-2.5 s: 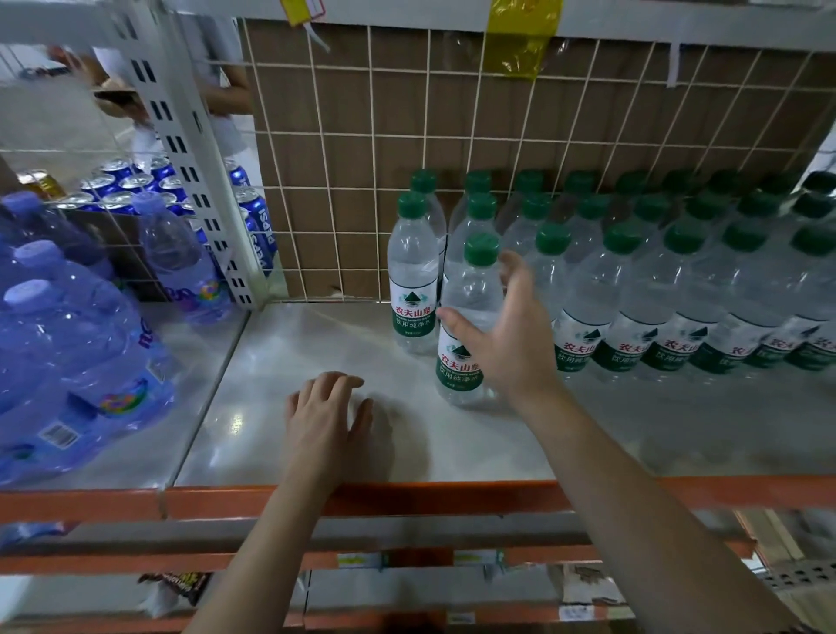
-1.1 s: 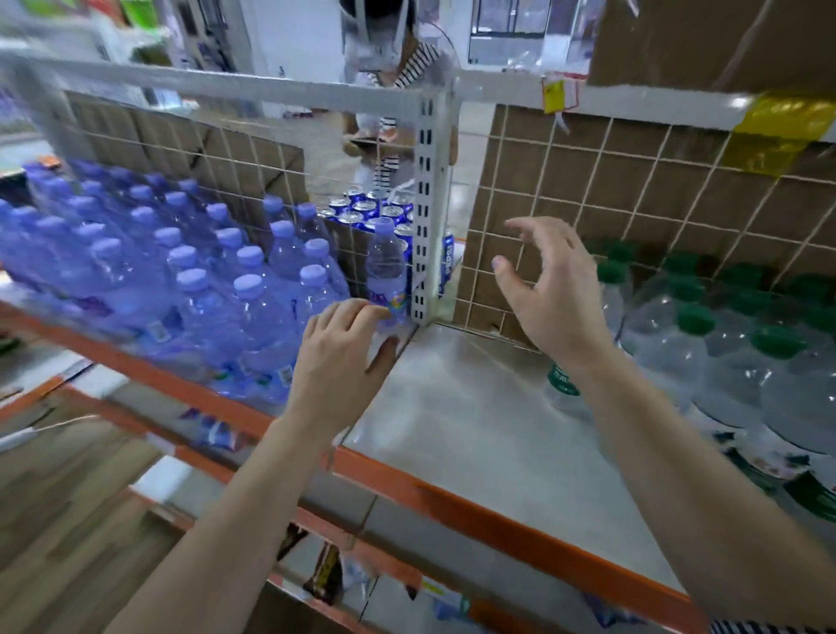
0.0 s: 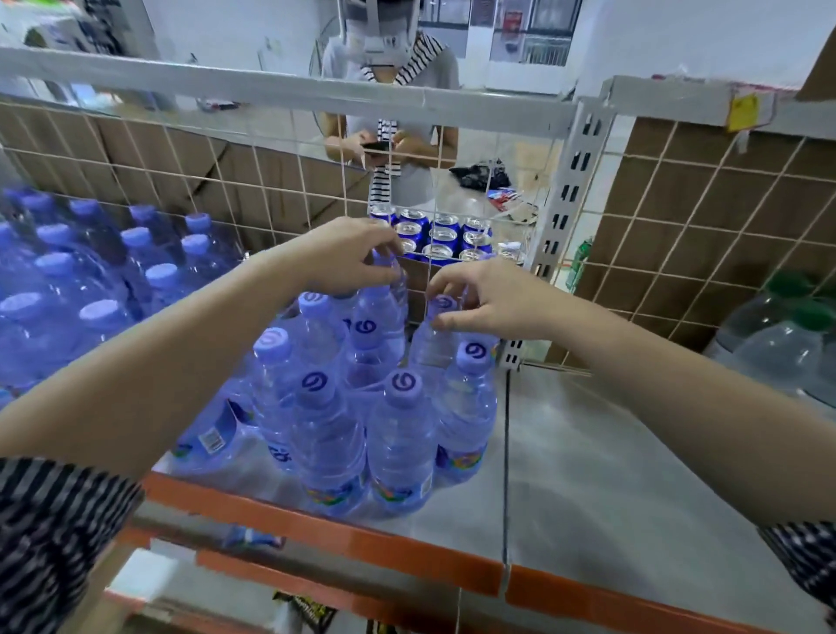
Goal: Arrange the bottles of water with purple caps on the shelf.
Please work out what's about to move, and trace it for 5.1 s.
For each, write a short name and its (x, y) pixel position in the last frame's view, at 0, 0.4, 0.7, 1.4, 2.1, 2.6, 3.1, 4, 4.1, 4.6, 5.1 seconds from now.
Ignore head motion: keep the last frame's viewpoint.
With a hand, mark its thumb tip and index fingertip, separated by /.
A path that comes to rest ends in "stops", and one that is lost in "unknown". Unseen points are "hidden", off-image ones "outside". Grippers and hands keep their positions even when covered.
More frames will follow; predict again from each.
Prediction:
purple-capped water bottle: (435, 350) (440, 335) (429, 312) (430, 305) stops
purple-capped water bottle: (380, 314) (369, 315) (363, 304) (372, 310) (433, 335) (474, 330) (485, 336) (494, 357) stops
purple-capped water bottle: (465, 412) (465, 412) (465, 412) (465, 412) (465, 412) (465, 412) (465, 412) (451, 382) (438, 355) (429, 332) (432, 332)
left hand: (399, 273)/(399, 253) (393, 306)/(397, 285) (384, 297)/(394, 279) (390, 307)/(395, 285) (453, 310)/(461, 290) (500, 312)/(488, 293) (500, 318)/(516, 302) (352, 253)/(362, 228) (347, 263)/(349, 235) (343, 265)/(347, 245) (330, 335)/(331, 312)
right hand: (427, 322)/(424, 297) (437, 298)/(452, 286) (425, 273)/(441, 261) (421, 266)/(436, 242) (462, 372)/(461, 354) (493, 366)/(483, 347) (536, 371)/(527, 359) (442, 348)/(441, 328) (436, 327)/(440, 311) (424, 301)/(428, 289) (426, 300)/(430, 287)

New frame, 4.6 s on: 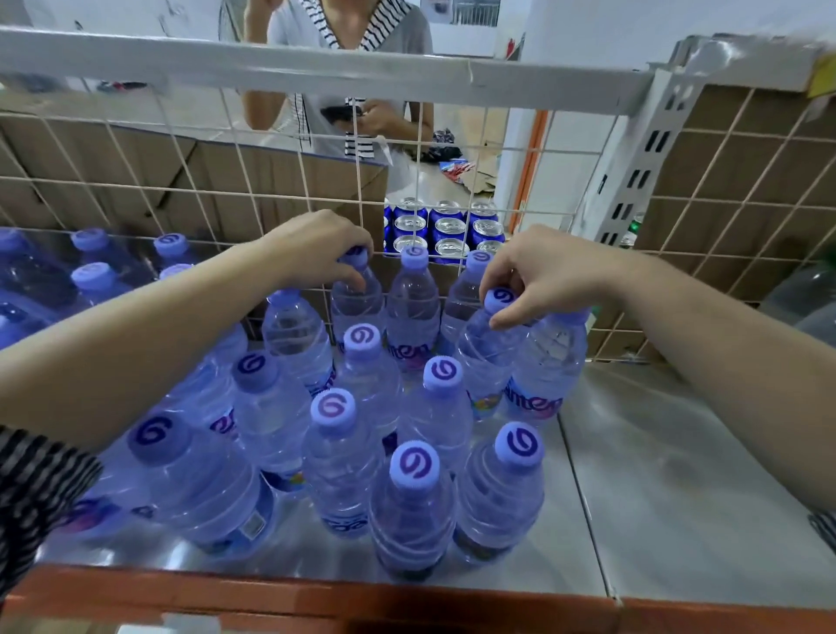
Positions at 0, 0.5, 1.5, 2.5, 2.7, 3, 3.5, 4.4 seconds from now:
purple-capped water bottle: (368, 383) (370, 385) (420, 342) (429, 358) stops
purple-capped water bottle: (357, 301) (358, 308) (360, 320) stops
purple-capped water bottle: hidden hidden hidden (204, 318) (226, 296) (238, 298) stops
purple-capped water bottle: (298, 344) (298, 344) (298, 344) (271, 344) (272, 321) (284, 306) stops
left hand: (363, 281)/(362, 256) (388, 381)/(376, 349) (446, 330)/(443, 303) (202, 299)/(213, 271) (226, 269)/(233, 242) (242, 269)/(254, 244) (244, 273)/(250, 249) (245, 270)/(243, 243)
right hand: (485, 321)/(483, 304) (485, 319)/(482, 302) (482, 321)/(477, 302) (265, 301)/(277, 282) (270, 280)/(279, 268) (276, 261)/(301, 255) (277, 270)/(287, 249) (275, 255)/(295, 238)

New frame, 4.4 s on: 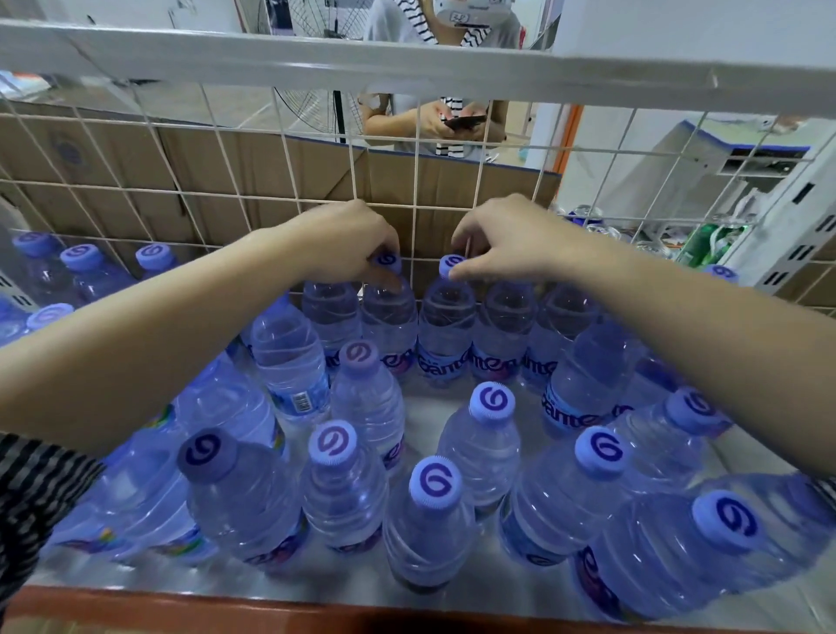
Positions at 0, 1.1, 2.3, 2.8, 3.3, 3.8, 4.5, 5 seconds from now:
purple-capped water bottle: (389, 316) (401, 350) hidden hidden hidden hidden hidden hidden
purple-capped water bottle: (445, 322) hidden (403, 345) hidden hidden hidden hidden hidden
purple-capped water bottle: (428, 526) (456, 381) (460, 369) (460, 369) hidden hidden hidden hidden
purple-capped water bottle: (479, 444) (541, 399) (539, 384) hidden hidden hidden hidden hidden
purple-capped water bottle: hidden hidden hidden (169, 362) (165, 360) (274, 353) (331, 362) (325, 364)
purple-capped water bottle: (290, 356) (290, 356) (290, 356) (290, 356) (298, 345) (359, 348) (392, 346) (389, 347)
left hand: (404, 286)/(390, 256) (474, 352)/(484, 325) (453, 300)/(441, 287) (220, 258)/(234, 245) (170, 340)/(199, 302) (275, 328)/(294, 293) (338, 332)/(349, 294) (327, 338)/(352, 304)
right hand: (445, 271)/(454, 251) (561, 352)/(562, 337) (502, 290)/(518, 285) (322, 270)/(333, 264) (254, 320)/(257, 298) (348, 319)/(343, 295) (397, 330)/(377, 316) (383, 326)/(393, 310)

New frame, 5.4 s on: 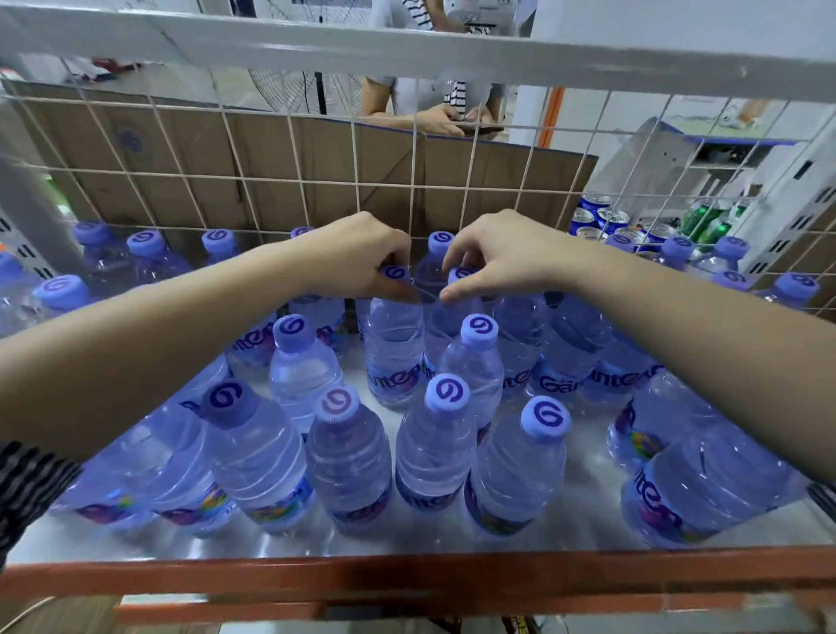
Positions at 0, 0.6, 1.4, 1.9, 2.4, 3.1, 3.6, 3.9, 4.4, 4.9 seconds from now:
purple-capped water bottle: (304, 373) (304, 373) (255, 333) (238, 331) (234, 335) (252, 325) (249, 324) (254, 324) (258, 331) (258, 331)
purple-capped water bottle: (472, 373) (472, 373) (417, 353) (361, 346) (329, 331) (335, 331) (328, 331) (324, 329) (319, 330) hidden
purple-capped water bottle: hidden hidden (103, 354) (103, 354) (103, 354) (103, 354) (103, 354) (103, 354) (103, 354) (91, 342)
left hand: (421, 300)/(395, 270) (384, 317)/(370, 305) (258, 308)/(258, 288) (244, 307)/(243, 286) (242, 305)/(244, 282) (259, 299)/(268, 271) (259, 296)/(269, 267) (260, 294)/(276, 261) (170, 247)/(190, 233) (77, 320)/(102, 279)
right hand: (439, 296)/(445, 277) (438, 322)/(454, 314) (378, 326)/(362, 314) (301, 304)/(301, 297) (291, 296)/(291, 283) (300, 296)/(331, 279) (304, 292)/(338, 283) (304, 297)/(336, 273) (244, 233)/(257, 227) (130, 334)/(146, 302)

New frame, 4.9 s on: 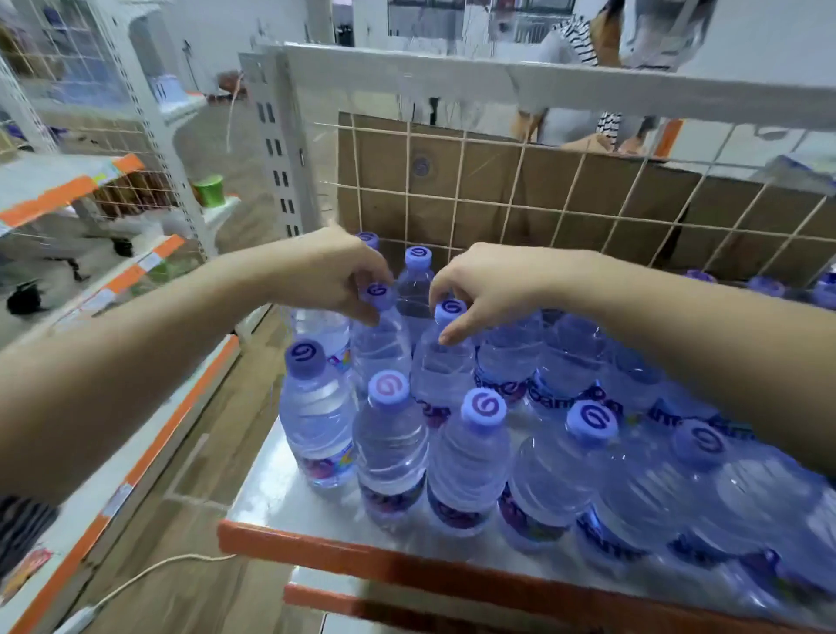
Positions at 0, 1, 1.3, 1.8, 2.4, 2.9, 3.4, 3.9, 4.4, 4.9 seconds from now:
purple-capped water bottle: (380, 342) (393, 334) stops
purple-capped water bottle: (443, 363) (450, 345) stops
purple-capped water bottle: (320, 333) (320, 333) (320, 333) (320, 333) (319, 316) (342, 318) stops
purple-capped water bottle: (415, 290) (415, 290) (415, 290) (415, 290) (415, 290) (415, 290) (415, 290) (422, 280) (431, 282) (430, 282)
purple-capped water bottle: hidden hidden hidden hidden hidden hidden (474, 275) (479, 288) (494, 289) (493, 289)
left hand: (383, 323)/(395, 287) (399, 308)/(402, 275) (395, 301)/(402, 268) (356, 249)/(362, 236) (332, 286)/(320, 265) (360, 290)/(351, 262) (360, 232)/(346, 236) (425, 270)/(435, 242) (447, 275)/(456, 253) (440, 274)/(447, 246)
right hand: (437, 341)/(434, 312) (446, 316)/(443, 289) (442, 310)/(447, 285) (427, 250)/(433, 249) (394, 281)/(392, 262) (414, 290)/(413, 271) (468, 234)/(462, 234) (466, 278)/(475, 258) (486, 281)/(489, 261) (476, 279)/(488, 261)

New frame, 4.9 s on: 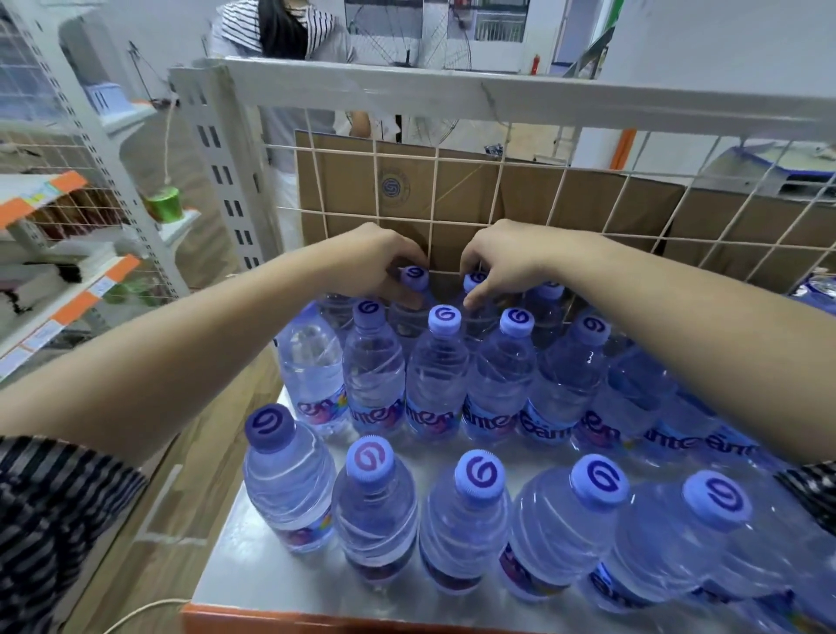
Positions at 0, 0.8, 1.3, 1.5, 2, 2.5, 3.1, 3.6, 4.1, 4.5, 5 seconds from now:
purple-capped water bottle: (312, 369) (312, 369) (312, 369) (312, 369) (312, 369) (312, 369) (312, 369) (295, 344) (306, 326) (306, 323) (303, 333)
purple-capped water bottle: (337, 314) (337, 314) (339, 308) (355, 306) (364, 306) (355, 311) (347, 312) stops
left hand: (420, 302)/(425, 270) (359, 270)/(366, 255) (358, 295)/(347, 274) (376, 296)/(379, 276) (380, 297)/(389, 279) (372, 295)/(376, 275) (363, 286)/(359, 276) (298, 319)/(285, 291) (318, 299)/(292, 275) (328, 295)/(296, 278) (320, 310)/(318, 294)
right hand: (459, 306)/(470, 284) (410, 269)/(420, 257) (398, 297)/(413, 280) (411, 300)/(433, 283) (417, 298)/(444, 280) (404, 298)/(431, 284) (407, 273)/(416, 272) (355, 274)/(343, 257) (352, 290)/(351, 269) (347, 286)/(354, 268) (375, 310)/(373, 301)

